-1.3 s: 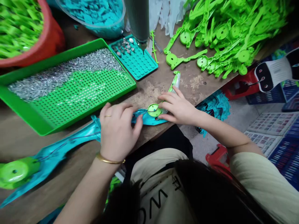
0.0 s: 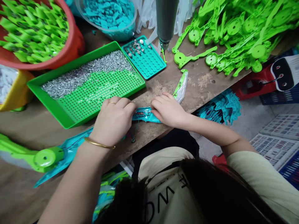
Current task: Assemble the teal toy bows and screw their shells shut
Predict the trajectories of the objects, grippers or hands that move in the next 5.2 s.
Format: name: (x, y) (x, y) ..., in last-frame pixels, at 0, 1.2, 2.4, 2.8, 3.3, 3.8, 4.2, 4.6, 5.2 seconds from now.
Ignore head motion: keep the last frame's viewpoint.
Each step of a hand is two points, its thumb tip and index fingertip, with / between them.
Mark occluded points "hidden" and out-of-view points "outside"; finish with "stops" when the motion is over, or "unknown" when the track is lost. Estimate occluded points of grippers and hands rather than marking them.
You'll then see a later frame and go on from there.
green limb half with clear blade: (180, 89) (177, 89) (176, 89) (177, 89) (176, 88) (172, 97) (172, 97) (172, 97) (175, 88)
green limb cover half: (192, 58) (192, 58) (192, 58) (192, 58) (192, 58) (192, 58) (189, 54) (189, 46) (168, 92)
left hand: (134, 110)/(135, 111) (128, 110)/(134, 109) (125, 110)/(132, 108) (146, 123)/(145, 114) (153, 125)/(146, 115) (149, 123)/(146, 115) stops
right hand: (151, 110)/(152, 109) (149, 113)/(147, 112) (147, 125)/(146, 116) (149, 121)/(146, 113) (156, 111)/(153, 108) (189, 81)/(183, 76) (176, 63)/(182, 56) (175, 53)/(180, 42) (154, 117)/(153, 101)

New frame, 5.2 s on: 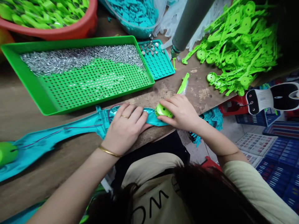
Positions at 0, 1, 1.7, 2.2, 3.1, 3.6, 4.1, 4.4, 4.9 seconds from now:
green limb half with clear blade: (181, 95) (171, 108) (168, 109) (175, 103) (175, 103) (175, 103) (180, 91) (181, 92) (179, 101)
green limb cover half: (177, 96) (191, 81) (184, 82) (190, 80) (183, 104) (182, 94) (176, 95) (176, 95) (176, 99)
left hand: (151, 123)/(148, 116) (150, 124)/(153, 114) (152, 125)/(151, 114) (160, 128)/(158, 114) (171, 123)/(171, 125) (160, 124)/(155, 109) (163, 124)/(154, 102) (165, 125)/(161, 105) (167, 125)/(171, 115)
right hand: (158, 119)/(158, 102) (169, 105)/(169, 103) (168, 105)/(166, 105) (182, 87)/(181, 77) (173, 138)/(166, 116) (172, 121)/(167, 103) (166, 126)/(159, 106) (166, 126)/(159, 104) (182, 88)/(179, 81)

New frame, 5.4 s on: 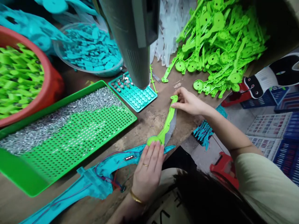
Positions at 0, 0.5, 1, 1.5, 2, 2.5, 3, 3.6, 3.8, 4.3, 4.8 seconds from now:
teal toy bow shell: (95, 182) (96, 179) (96, 180) (100, 188) (122, 176) (108, 192) (104, 219) (113, 203) (118, 194) (113, 187) (102, 195)
green limb half with clear blade: (170, 126) (182, 114) (186, 119) (193, 122) (178, 109) (180, 122) (180, 133) (182, 138) (184, 136) (182, 133) (179, 136)
green limb cover half: (167, 123) (178, 112) (182, 115) (184, 118) (167, 99) (168, 119) (165, 128) (169, 132) (173, 131) (174, 129) (173, 129)
left hand: (164, 157)/(165, 147) (173, 127)/(174, 128) (170, 136)/(167, 137) (166, 146)/(159, 143) (160, 148)/(153, 137) (153, 148)/(144, 141) (161, 158)/(143, 156) (162, 159)/(157, 151) (166, 156)/(160, 148) (169, 149)/(162, 143) (146, 155)/(143, 145)
right hand: (170, 106)/(174, 97) (170, 131)/(168, 120) (167, 141)/(167, 132) (166, 148)/(164, 136) (160, 158)/(157, 148) (195, 211)/(171, 186) outside/(155, 194) (183, 156)/(172, 150) (189, 99)/(184, 107) (178, 92)/(178, 104) (172, 120)/(169, 117)

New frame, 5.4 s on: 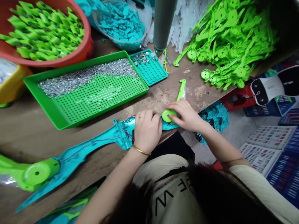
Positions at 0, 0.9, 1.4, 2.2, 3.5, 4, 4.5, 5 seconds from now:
green limb half with clear blade: (183, 96) (182, 96) (181, 98) (182, 97) (183, 95) (177, 105) (178, 101) (178, 96)
green limb cover half: (178, 100) (178, 99) (177, 99) (178, 98) (179, 97) (172, 103) (174, 99) (175, 95)
left hand: (161, 119)/(160, 120) (158, 124)/(161, 113) (170, 127)/(164, 108) (172, 127)/(163, 108) (173, 123)/(165, 110) (173, 124)/(161, 104) (172, 118)/(164, 105) (173, 117)/(166, 106)
right hand: (169, 118)/(166, 110) (161, 123)/(162, 111) (160, 121)/(163, 112) (159, 121)/(162, 111) (168, 127)/(162, 109) (167, 84)/(167, 83) (172, 56)/(177, 59) (183, 109)/(180, 104)

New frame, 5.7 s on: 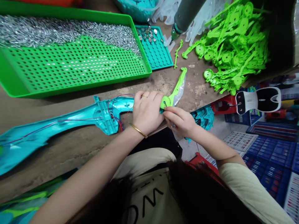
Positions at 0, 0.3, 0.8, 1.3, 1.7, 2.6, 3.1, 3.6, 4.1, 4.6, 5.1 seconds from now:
teal toy bow shell: (105, 115) (106, 115) (107, 113) (105, 113) (107, 111) (106, 111) (106, 113) (106, 111) stops
green limb half with clear blade: (179, 89) (177, 89) (178, 89) (179, 90) (179, 90) (179, 89) (179, 88) (178, 89) (179, 81) (178, 84) (179, 80)
green limb cover half: (176, 88) (173, 88) (174, 88) (176, 89) (176, 89) (175, 87) (175, 87) (175, 87) (176, 81) (175, 85) (175, 81)
small gray screwdriver: (170, 118) (174, 115) (190, 120) (167, 121) (162, 121) (167, 119) (167, 114) (176, 126) (175, 98) hidden hidden
left hand: (163, 106)/(165, 97) (171, 107)/(164, 97) (166, 107)/(167, 95) (168, 107)/(166, 95) (166, 107)/(166, 96) (167, 108)/(169, 95) (168, 107)/(168, 94) (168, 108)/(168, 96) (165, 108)/(166, 98) (166, 108)/(165, 90) (165, 107)/(162, 89)
right hand: (168, 120)/(161, 115) (178, 123)/(173, 119) (189, 122)/(189, 119) (164, 135)/(159, 129) (163, 123)/(161, 118) (156, 137)/(158, 129) (158, 128)/(158, 122) (170, 126)/(164, 123) (160, 94)/(165, 108) (173, 107)/(168, 93) (166, 113)/(158, 93)

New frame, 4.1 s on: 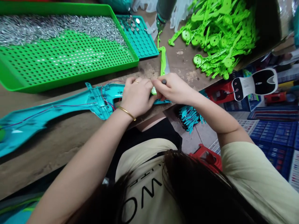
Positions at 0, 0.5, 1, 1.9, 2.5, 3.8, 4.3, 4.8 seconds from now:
teal toy bow shell: (98, 100) (99, 102) (98, 102) (97, 103) (99, 100) (119, 88) (121, 87) (124, 85)
green limb half with clear blade: (166, 67) (165, 69) (166, 67) (166, 66) (165, 76) (155, 63) (157, 64) (158, 64)
green limb cover half: (163, 67) (162, 70) (162, 68) (162, 68) (161, 74) (152, 62) (154, 62) (155, 63)
small gray screwdriver: (163, 82) hidden hidden hidden (198, 71) (174, 66) stops
left hand: (157, 95)/(157, 87) (157, 95)/(154, 78) (156, 95)/(151, 77) (154, 95)/(150, 79) (154, 94)/(151, 84) (141, 98)/(137, 83) unknown
right hand: (146, 78)/(156, 94) (163, 93)/(157, 80) (159, 101)/(149, 83) (159, 101)/(153, 84) (199, 67)/(185, 65) (172, 58)/(171, 69) (177, 57)/(170, 70) (173, 60)/(169, 70)

